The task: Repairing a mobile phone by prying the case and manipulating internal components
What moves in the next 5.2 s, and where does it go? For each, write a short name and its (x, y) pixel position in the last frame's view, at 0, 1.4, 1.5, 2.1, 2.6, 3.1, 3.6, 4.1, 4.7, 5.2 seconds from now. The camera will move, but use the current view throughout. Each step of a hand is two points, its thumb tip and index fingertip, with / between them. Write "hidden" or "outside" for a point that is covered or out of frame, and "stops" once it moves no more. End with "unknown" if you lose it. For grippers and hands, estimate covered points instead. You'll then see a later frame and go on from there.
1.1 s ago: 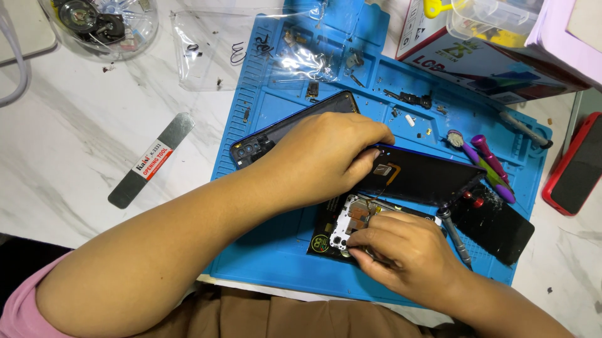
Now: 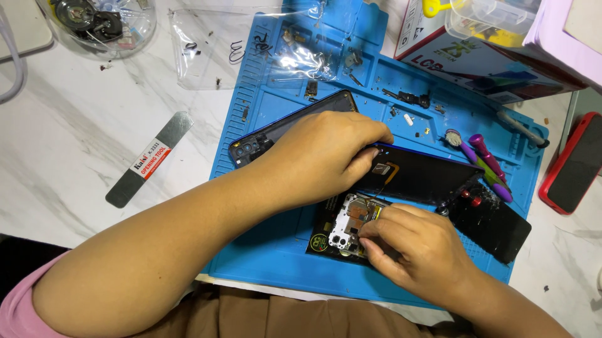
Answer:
right hand: (362, 237)/(365, 236) (360, 229)/(368, 230) (360, 228)/(365, 228) (363, 224)/(361, 218) (356, 226)/(361, 219) (349, 216)/(343, 207) (344, 215)/(343, 208) (355, 243)/(356, 236) (347, 246)/(351, 236) (343, 248)/(349, 238)

